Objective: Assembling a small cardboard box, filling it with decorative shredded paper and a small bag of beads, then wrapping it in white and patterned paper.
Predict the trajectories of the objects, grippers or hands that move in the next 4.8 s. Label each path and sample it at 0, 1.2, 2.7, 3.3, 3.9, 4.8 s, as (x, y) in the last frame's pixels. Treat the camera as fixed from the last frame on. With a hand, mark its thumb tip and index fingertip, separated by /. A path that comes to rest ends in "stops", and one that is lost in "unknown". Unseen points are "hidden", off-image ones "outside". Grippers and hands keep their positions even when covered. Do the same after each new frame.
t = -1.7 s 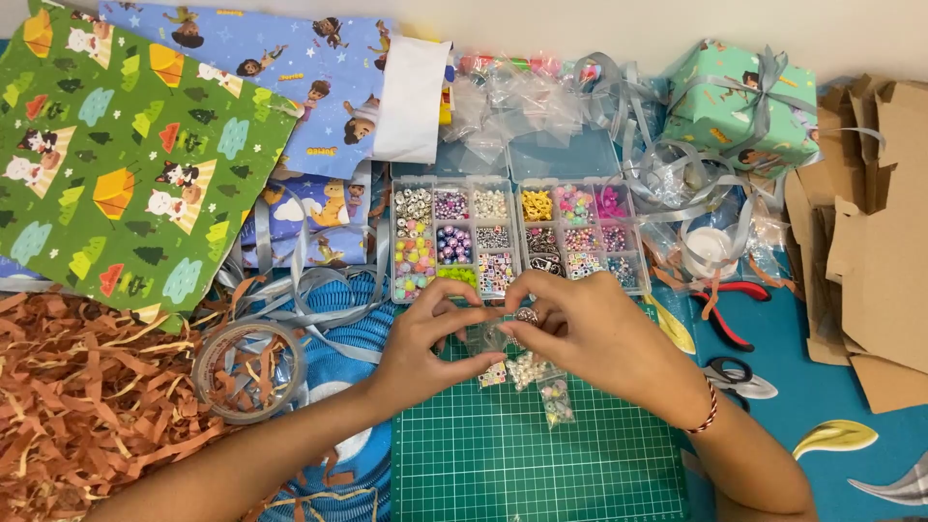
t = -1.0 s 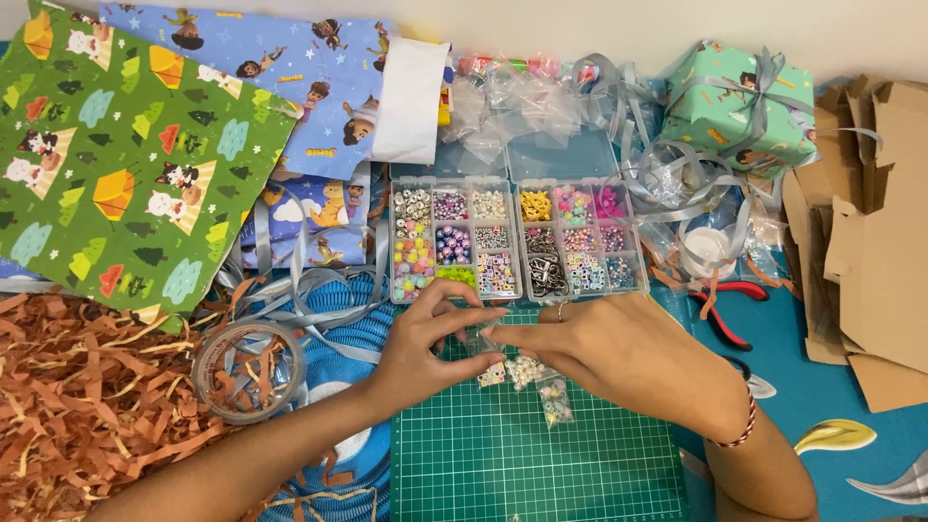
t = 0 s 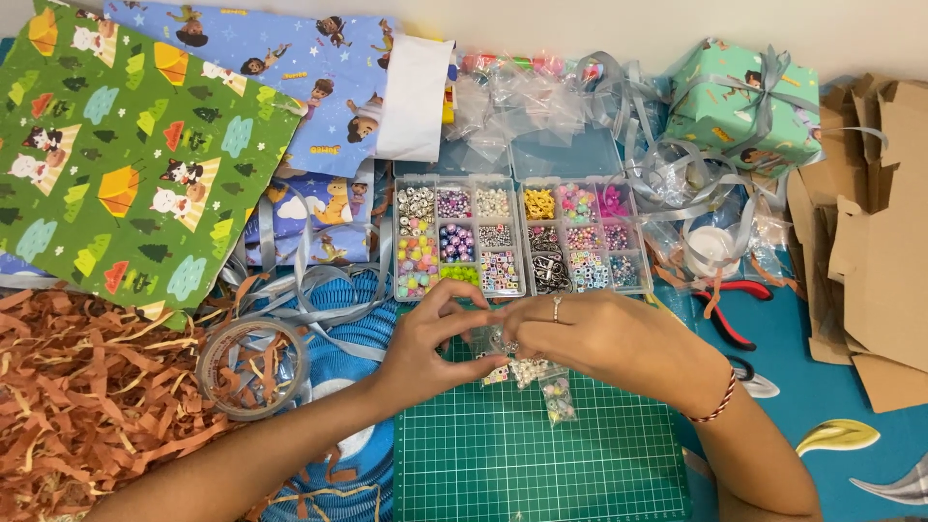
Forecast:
left hand: (505, 361)/(505, 316) (506, 361)/(504, 323) (506, 358)/(505, 318) (507, 357)/(498, 320) (471, 317)/(502, 315) (484, 340)/(489, 321)
right hand: (540, 346)/(528, 347) (533, 338)/(514, 338) (521, 357)/(517, 330) (512, 351)/(509, 331) (504, 332)/(512, 324) (510, 335)/(508, 344)

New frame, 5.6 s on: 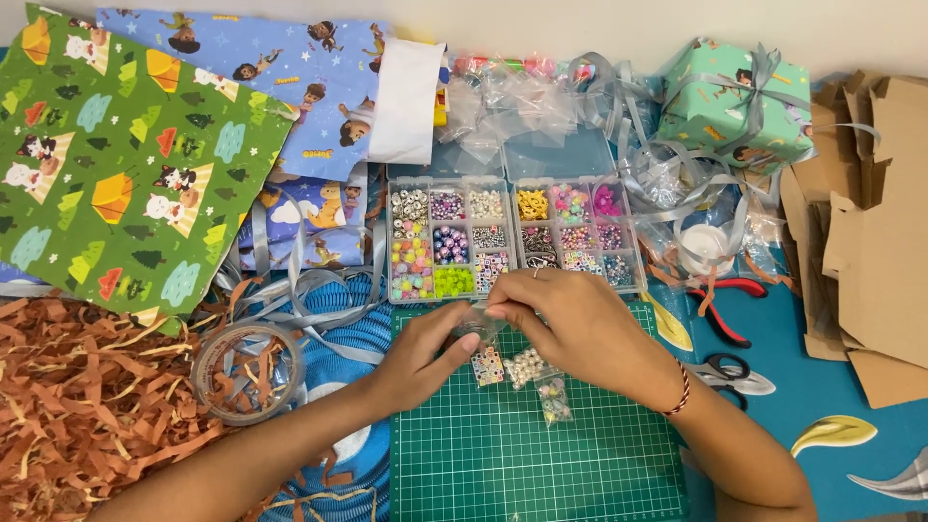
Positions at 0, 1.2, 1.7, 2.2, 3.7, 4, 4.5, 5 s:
flat brown cardboard box blank: (884, 235) (884, 235) (884, 235) (884, 235) (884, 235) outside outside outside
left hand: (478, 330)/(482, 341) (482, 333)/(483, 357) (463, 310)/(484, 306) (459, 314)/(471, 309) (271, 492)/(297, 492) outside (213, 495)/(229, 486) outside
right hand: (495, 304)/(497, 318) (503, 315)/(510, 333) (506, 360)/(520, 348) (514, 366)/(494, 336) (878, 345)/(876, 326) outside outside outside

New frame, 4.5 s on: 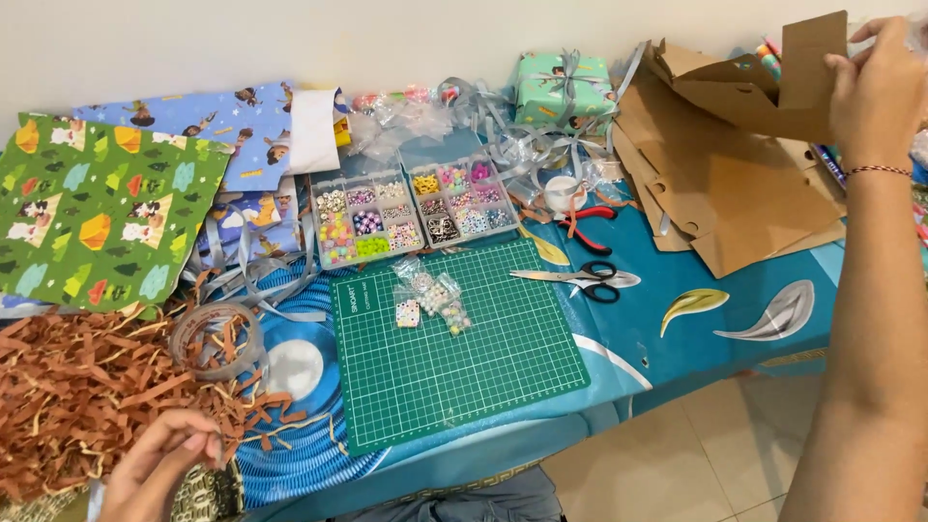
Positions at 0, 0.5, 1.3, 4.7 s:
brown cardboard folding box: (768, 99) (718, 106) (741, 201) hidden
flat brown cardboard box blank: (718, 73) (693, 74) (678, 108) (678, 108)
left hand: (202, 437)/(215, 431) (381, 426)/(391, 427) (377, 416)/(388, 417) (422, 423)/(427, 408)
right hand: (837, 55)/(863, 39) (776, 103)/(761, 95) (776, 184)/(769, 197) unknown

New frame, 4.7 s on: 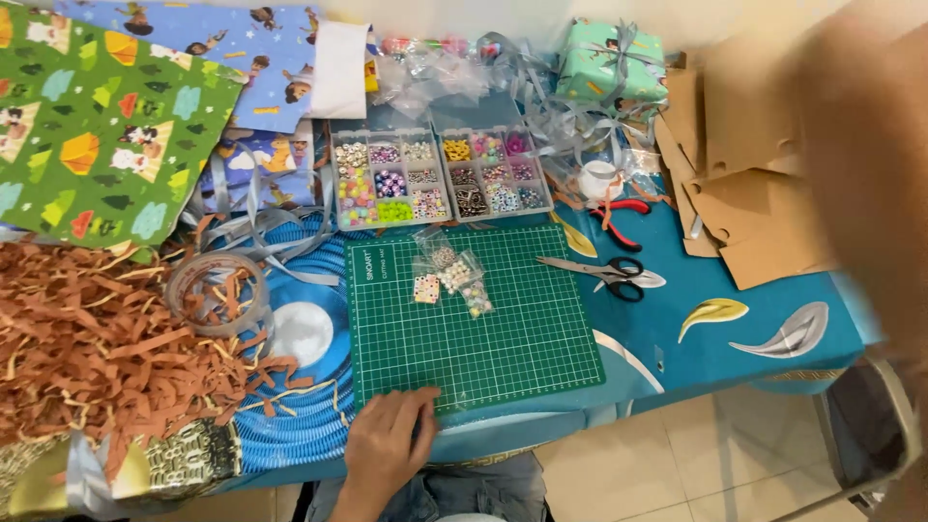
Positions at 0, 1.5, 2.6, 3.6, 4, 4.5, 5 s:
brown cardboard folding box: hidden (465, 265) (436, 257) (421, 260) stops
left hand: (430, 409)/(437, 393) (496, 380)/(490, 386) (459, 352)/(449, 384) (451, 369)/(459, 371) (457, 376)/(460, 348) (451, 361)/(465, 326) (455, 367)/(472, 322)

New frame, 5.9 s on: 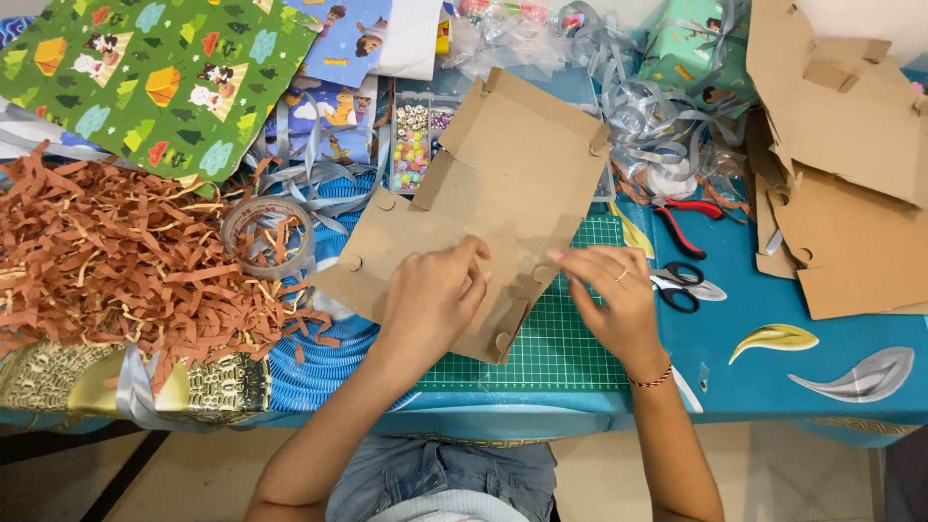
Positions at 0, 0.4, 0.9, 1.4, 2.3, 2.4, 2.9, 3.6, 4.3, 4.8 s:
brown cardboard folding box: (471, 229) (475, 244) (470, 252) (475, 261) (472, 262) (471, 257) (511, 260) (463, 283) (487, 267) (461, 284)
left hand: (481, 282)/(488, 261) (575, 257)/(543, 237) (524, 261)/(528, 254) (531, 305)/(554, 289) (518, 322)/(539, 296) (489, 314)/(501, 285) (389, 373)/(405, 371) (462, 381)/(467, 369) (484, 389)/(516, 352) (509, 374)/(515, 343)
right hand: (563, 271)/(550, 258) (546, 299)/(549, 314) (557, 293)/(551, 303) (565, 294)/(557, 301) (550, 306)/(548, 297) (550, 296)/(537, 296) (617, 271)/(625, 291) (448, 490)/(449, 501) (500, 419)/(491, 429) (555, 436)/(550, 438)

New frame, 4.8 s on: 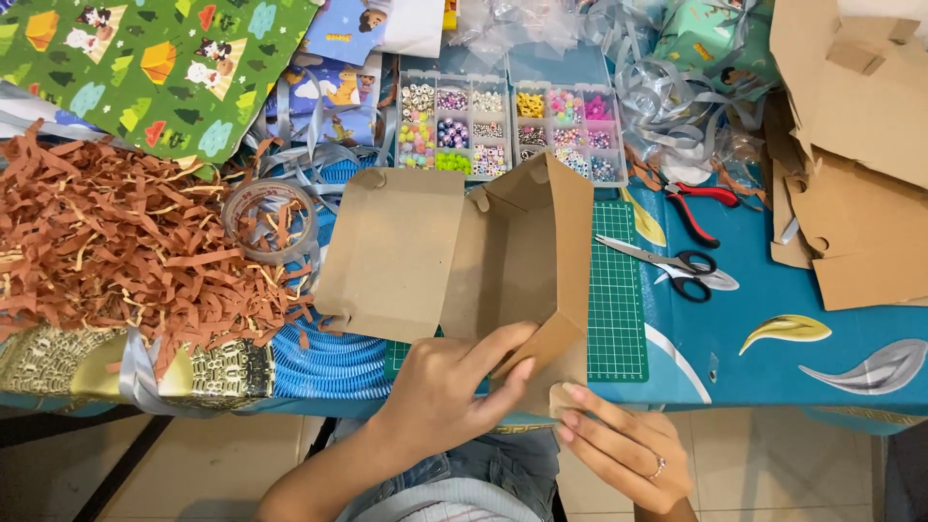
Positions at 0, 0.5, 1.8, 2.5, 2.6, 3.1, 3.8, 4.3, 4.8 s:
brown cardboard folding box: (471, 268) (469, 288) (463, 298) (451, 293) (456, 294) (466, 300) (466, 285) stops
left hand: (521, 361)/(528, 329) (555, 367)/(585, 349) (551, 368)/(582, 359) (537, 368)/(571, 343) (537, 366)/(575, 336) (556, 389)/(583, 346) (491, 363)/(477, 360) (506, 341)/(491, 356) (527, 383)/(513, 358)
right hand: (566, 423)/(561, 426) (592, 393)/(588, 400) (583, 368)/(578, 372) (570, 346)/(576, 359) (575, 348)/(585, 358) (596, 342)/(591, 360) (539, 351)/(526, 362) (524, 356)/(525, 374) (529, 347)/(527, 359)

